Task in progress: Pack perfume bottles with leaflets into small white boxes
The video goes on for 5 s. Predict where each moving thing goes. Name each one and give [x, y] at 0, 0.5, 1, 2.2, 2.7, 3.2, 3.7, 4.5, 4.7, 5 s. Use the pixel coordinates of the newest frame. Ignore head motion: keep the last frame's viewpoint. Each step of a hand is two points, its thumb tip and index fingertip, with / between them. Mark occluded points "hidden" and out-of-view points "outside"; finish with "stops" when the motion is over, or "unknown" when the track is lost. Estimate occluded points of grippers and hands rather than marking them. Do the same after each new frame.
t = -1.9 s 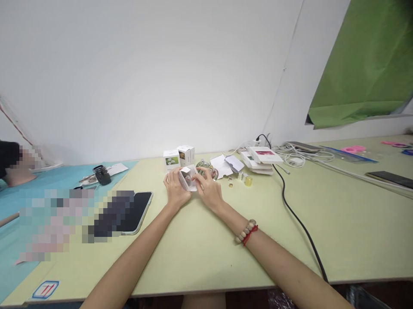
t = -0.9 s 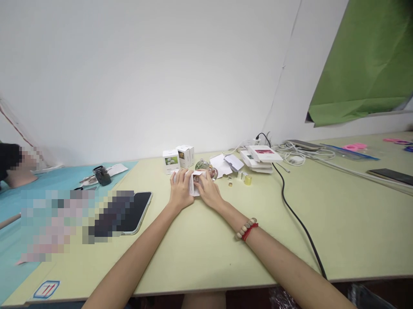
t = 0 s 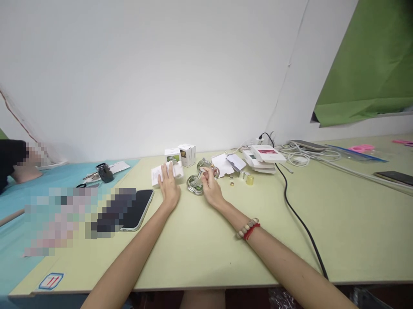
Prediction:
left hand: [173, 183]/[173, 164] [199, 186]/[196, 180] [196, 186]/[196, 181] [199, 185]/[196, 178] [193, 181]/[194, 172] [193, 182]/[196, 173] [193, 181]/[194, 175] [194, 182]/[196, 173] [193, 181]/[195, 176] [193, 181]/[195, 178]
right hand: [203, 177]/[201, 169] [201, 176]/[198, 171] [196, 180]/[196, 175] [200, 175]/[201, 173] [202, 176]/[204, 173] [247, 163]/[249, 156] [235, 175]/[238, 170] [200, 181]/[195, 173] [197, 184]/[190, 175] [197, 184]/[191, 177]

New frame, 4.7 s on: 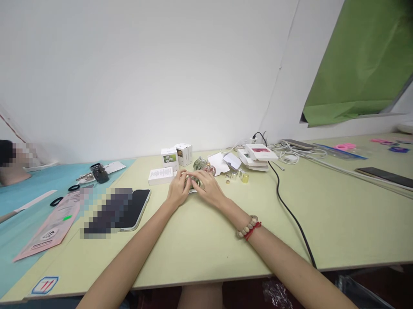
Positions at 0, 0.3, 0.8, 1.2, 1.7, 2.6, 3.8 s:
right hand: [194, 182]/[187, 174] [194, 182]/[188, 176] [194, 183]/[188, 175] [195, 182]/[189, 174] [199, 179]/[192, 173] [200, 180]/[192, 174] [204, 185]/[197, 181]

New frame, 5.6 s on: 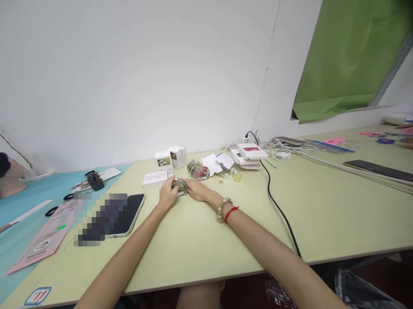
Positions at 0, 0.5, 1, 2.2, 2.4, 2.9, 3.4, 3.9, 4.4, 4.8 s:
small white product box: [156, 179] [156, 179] [156, 179] [156, 179] [156, 179] [156, 179] [156, 179] [162, 180] [176, 183] [177, 183]
coiled green cable: [180, 186] [185, 187] [191, 181] [199, 176] stops
left hand: [176, 187]/[178, 183] [182, 192]/[183, 180] [187, 190]/[189, 184] [188, 194]/[198, 184] [189, 194]/[198, 184] [185, 192]/[191, 186] [180, 187]/[180, 176] [176, 186]/[167, 180] [186, 188]/[178, 176] [187, 190]/[177, 177]
right hand: [186, 189]/[178, 181] [194, 189]/[190, 191] [208, 173]/[203, 170] [198, 174]/[202, 170] [202, 172]/[204, 168] [228, 167]/[229, 160] [220, 180]/[216, 174] [219, 181]/[214, 179] [219, 181]/[214, 177] [217, 178]/[217, 178]

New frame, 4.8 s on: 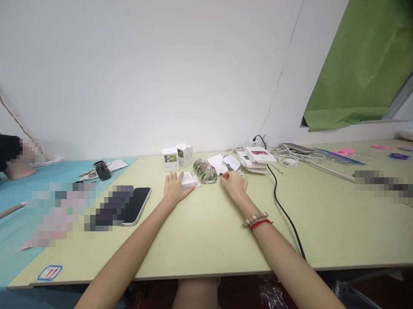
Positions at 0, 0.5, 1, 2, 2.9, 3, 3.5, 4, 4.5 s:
small white product box: [183, 180] [184, 177] [186, 178] [180, 177] [172, 168] [172, 168] [193, 175] [222, 156] [267, 149]
white cardboard inner tray: hidden hidden hidden [202, 169] [234, 153] [233, 158] stops
left hand: [194, 188]/[184, 174] [193, 185]/[181, 169] [195, 185]/[182, 169] [192, 184]/[181, 167] [180, 176]/[165, 169] [180, 176]/[165, 169] [191, 186]/[183, 166] [182, 177]/[172, 162] [181, 180]/[180, 171]
right hand: [223, 178]/[223, 179] [212, 171]/[209, 169] [201, 178]/[199, 174] [219, 166]/[216, 163] [239, 166]/[239, 163] [235, 167]/[233, 164] [214, 168]/[214, 161] [231, 160]/[237, 156] [279, 156]/[281, 150]

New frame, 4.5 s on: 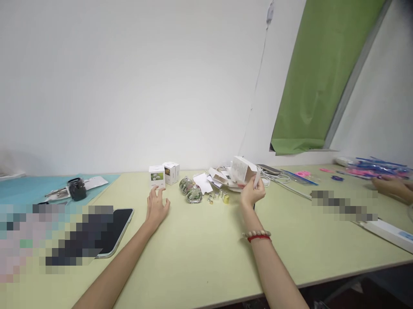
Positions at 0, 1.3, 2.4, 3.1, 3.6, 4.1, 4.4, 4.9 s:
small white box with green picture: [157, 177] [157, 177] [159, 176] [161, 179] [182, 197] [183, 200] stops
left hand: [166, 199]/[166, 190] [165, 198]/[160, 187] [159, 188]/[149, 181] [166, 195]/[159, 187] [176, 214]/[177, 192] [181, 213]/[179, 192] stops
right hand: [253, 178]/[255, 172] [212, 189]/[207, 186] [178, 215]/[171, 218] [180, 213]/[172, 211] [187, 192]/[181, 193] [181, 198]/[176, 196] [180, 199]/[176, 197] [185, 202]/[179, 195]

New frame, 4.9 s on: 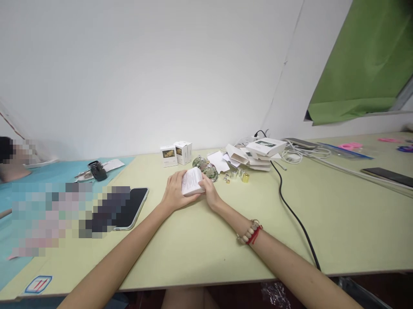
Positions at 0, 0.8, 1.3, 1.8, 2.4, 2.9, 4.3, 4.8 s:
small white box with green picture: [192, 182] [187, 183] [187, 183] [186, 182] [184, 178] [185, 178] [185, 183] [186, 183]
left hand: [198, 195]/[189, 173] [188, 191]/[189, 172] [186, 192]/[189, 173] [186, 190]/[187, 172] [184, 187]/[180, 169] [185, 187]/[182, 169] [197, 199]/[199, 178] [195, 195]/[192, 177]
right hand: [199, 182]/[193, 175] [192, 188]/[190, 169] [194, 188]/[191, 169] [198, 180]/[192, 171] [190, 184]/[188, 179] [189, 187]/[188, 182] [195, 188]/[192, 186] [196, 184]/[195, 181]

